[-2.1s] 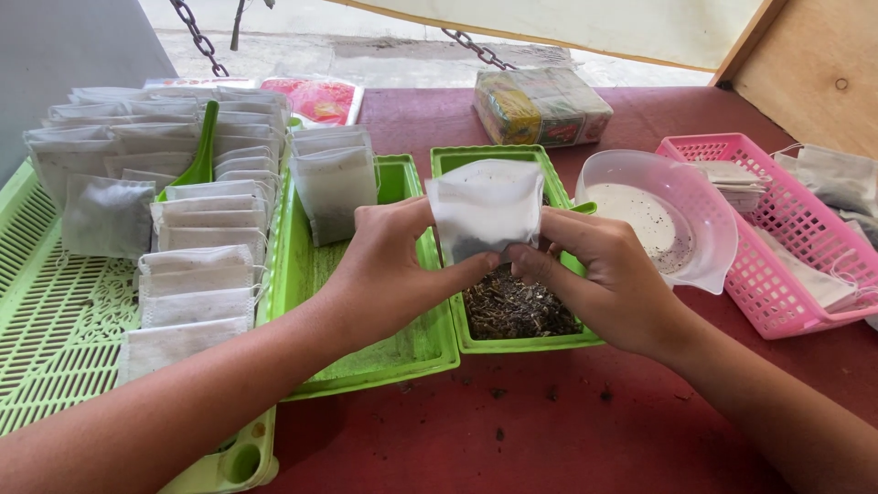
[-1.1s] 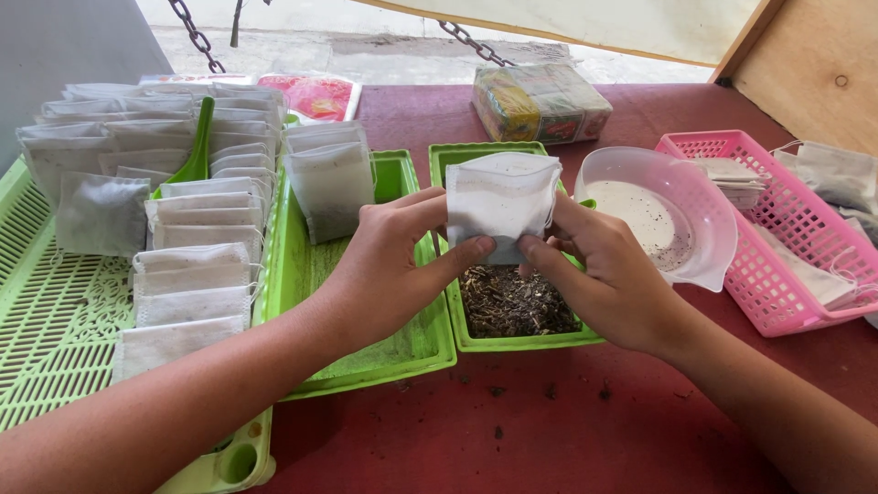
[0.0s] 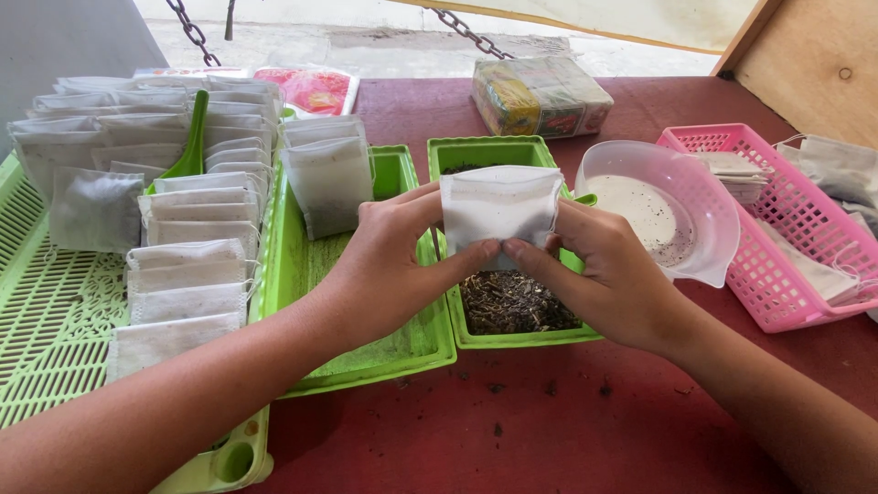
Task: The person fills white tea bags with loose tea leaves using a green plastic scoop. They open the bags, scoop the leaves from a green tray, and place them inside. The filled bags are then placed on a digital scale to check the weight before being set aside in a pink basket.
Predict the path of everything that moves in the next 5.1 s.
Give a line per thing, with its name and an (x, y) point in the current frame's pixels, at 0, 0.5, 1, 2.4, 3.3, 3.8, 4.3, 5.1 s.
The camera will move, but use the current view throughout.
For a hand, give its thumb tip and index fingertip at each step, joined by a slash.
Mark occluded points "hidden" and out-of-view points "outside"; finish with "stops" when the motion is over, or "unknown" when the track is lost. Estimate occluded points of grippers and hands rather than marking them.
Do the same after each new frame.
white tea bag filled with leaves: (499, 214) (499, 222) (496, 221) (521, 166) (488, 180) (493, 181) (496, 192) (495, 189)
left hand: (495, 245)/(495, 214) (492, 244)/(491, 212) (491, 240)/(499, 215) (481, 240)/(455, 238) (488, 244)/(489, 215) (491, 248)/(479, 242) (487, 259)/(485, 239) (494, 258)/(470, 253)
right hand: (514, 247)/(514, 243) (510, 251)/(499, 231) (515, 261)/(540, 263) (523, 238)/(518, 239) (523, 237)/(525, 223) (513, 250)/(533, 247) (516, 252)/(529, 251) (511, 253)/(521, 251)

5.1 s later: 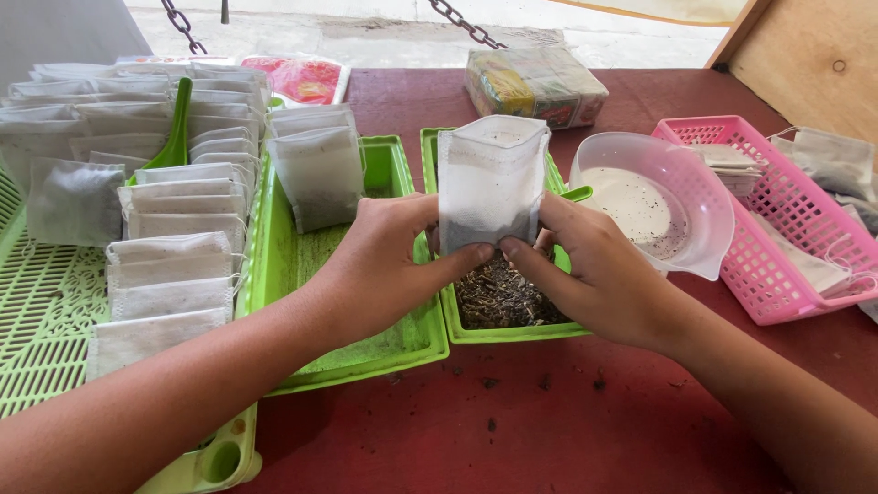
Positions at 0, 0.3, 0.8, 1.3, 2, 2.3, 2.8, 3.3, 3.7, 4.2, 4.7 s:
white tea bag filled with leaves: (490, 181) (485, 176) (489, 171) (489, 172) (505, 166) (507, 168) (509, 170) (508, 172) (503, 181) (512, 189) (500, 212)
left hand: (489, 252)/(465, 246) (487, 241)/(490, 224) (475, 241)/(467, 228) (475, 241)/(484, 219) (465, 237)/(450, 232) (462, 237)/(456, 232) (455, 239)/(456, 234) (456, 241)/(447, 239) (484, 240)/(459, 241) (486, 245)/(477, 239) (500, 253)/(503, 218)
right hand: (506, 247)/(517, 244) (506, 248)/(530, 252) (513, 242)/(518, 244) (512, 243)/(521, 247) (518, 232)/(507, 226) (525, 237)/(519, 235) (519, 242)/(524, 239) (520, 236)/(513, 238) (515, 242)/(513, 250) (516, 235)/(502, 232) (505, 253)/(493, 227)

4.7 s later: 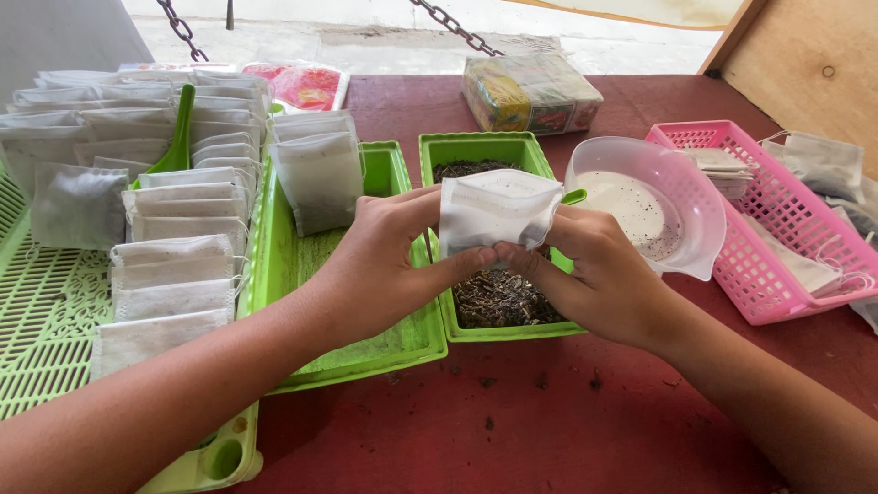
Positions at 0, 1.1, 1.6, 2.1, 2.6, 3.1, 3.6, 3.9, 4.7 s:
white tea bag filled with leaves: (497, 214) (673, 143) (632, 173) (626, 164) (636, 180) (629, 189) stops
left hand: (497, 254)/(499, 220) (649, 157)/(628, 138) (604, 175)/(599, 166) (604, 175)/(605, 163) (616, 167)/(608, 147) (614, 170)/(618, 116) (599, 116)/(570, 138) (609, 122)/(578, 141) (636, 116)/(607, 129)
right hand: (502, 254)/(490, 229) (663, 169)/(717, 131) (627, 192)/(645, 170) (622, 185)/(633, 167) (649, 182)/(665, 187) (652, 185)/(659, 177) (670, 146)/(680, 151) (662, 147)/(670, 153) (660, 165)/(669, 161)

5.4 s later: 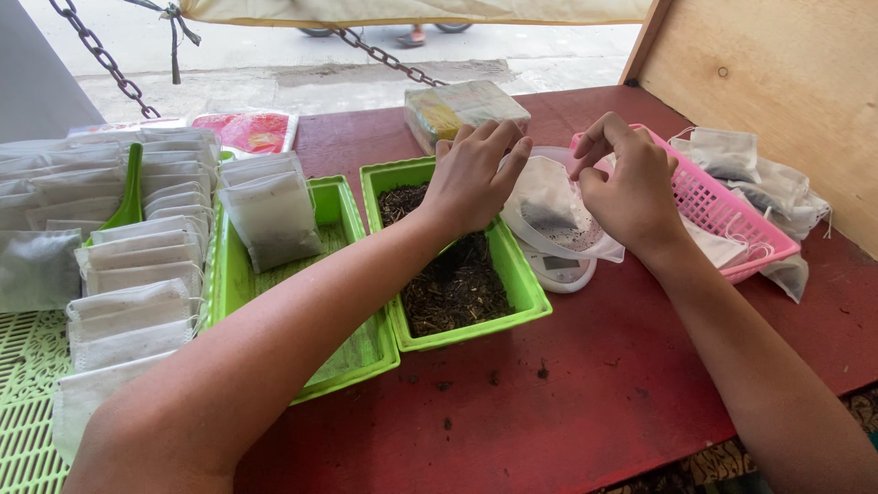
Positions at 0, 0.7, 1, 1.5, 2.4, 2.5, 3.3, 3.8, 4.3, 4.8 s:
left hand: (534, 139)/(518, 151) (536, 139)/(521, 151) (536, 139)/(522, 151) (537, 138)/(519, 153) (533, 141)/(515, 162) (535, 141)/(516, 163) (538, 143)/(529, 175) (535, 141)/(525, 171) (534, 140)/(519, 170) (533, 138)/(518, 169)
right hand: (595, 173)/(578, 159) (602, 189)/(580, 172) (606, 192)/(585, 180) (579, 167)/(572, 158) (578, 143)/(566, 183) (576, 141)/(567, 180) (580, 160)/(581, 166) stops

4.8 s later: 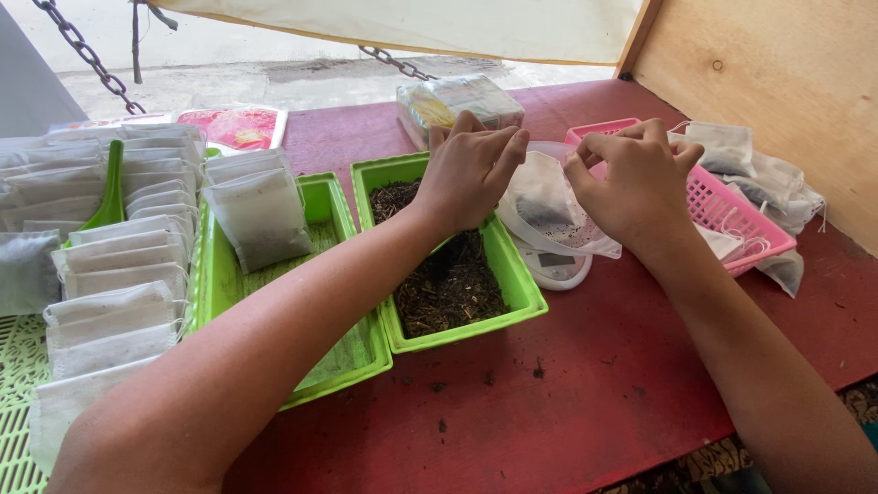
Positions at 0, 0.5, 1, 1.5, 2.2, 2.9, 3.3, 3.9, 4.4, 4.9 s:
white tea bag filled with leaves: (539, 192) (539, 192) (539, 192) (539, 192) (539, 192) (552, 161) (568, 132) (366, 191) (241, 207) (235, 249)
left hand: (529, 132)/(514, 165) (527, 133)/(513, 164) (530, 135)/(513, 164) (528, 134)/(512, 163) (540, 147)/(518, 168) (542, 158)/(509, 116) (548, 123)/(536, 137) (302, 157)/(314, 145) (230, 208)/(228, 183) (241, 223)/(227, 211)
right hand: (578, 157)/(582, 165) (579, 155)/(583, 164) (573, 161)/(576, 168) (574, 160)/(577, 168) (565, 167)/(570, 178) (574, 151)/(579, 143) (605, 118)/(609, 94) (405, 198)/(412, 204) (282, 224)/(273, 221) (254, 260)/(256, 256)

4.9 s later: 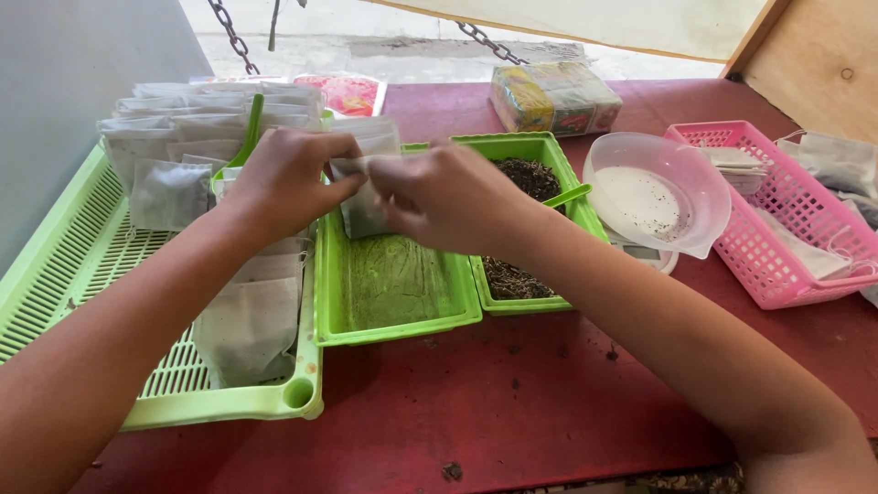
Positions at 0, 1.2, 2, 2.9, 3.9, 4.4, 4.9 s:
white tea bag filled with leaves: (362, 196) (385, 188) stops
empty white tea bag: hidden hidden hidden (766, 78) (504, 201) (539, 218) (535, 230)
left hand: (362, 176)/(352, 165) (423, 164)/(419, 154) (766, 162)/(746, 149) (748, 80)/(726, 76) (519, 214)/(500, 214) (506, 242)/(549, 184) (516, 259)/(568, 178)
right hand: (380, 207)/(380, 204) (677, 91)/(647, 105) (770, 173)/(747, 169) (800, 85)/(824, 53) (553, 240)/(522, 218) (558, 231)/(557, 229) (556, 229)/(562, 238)

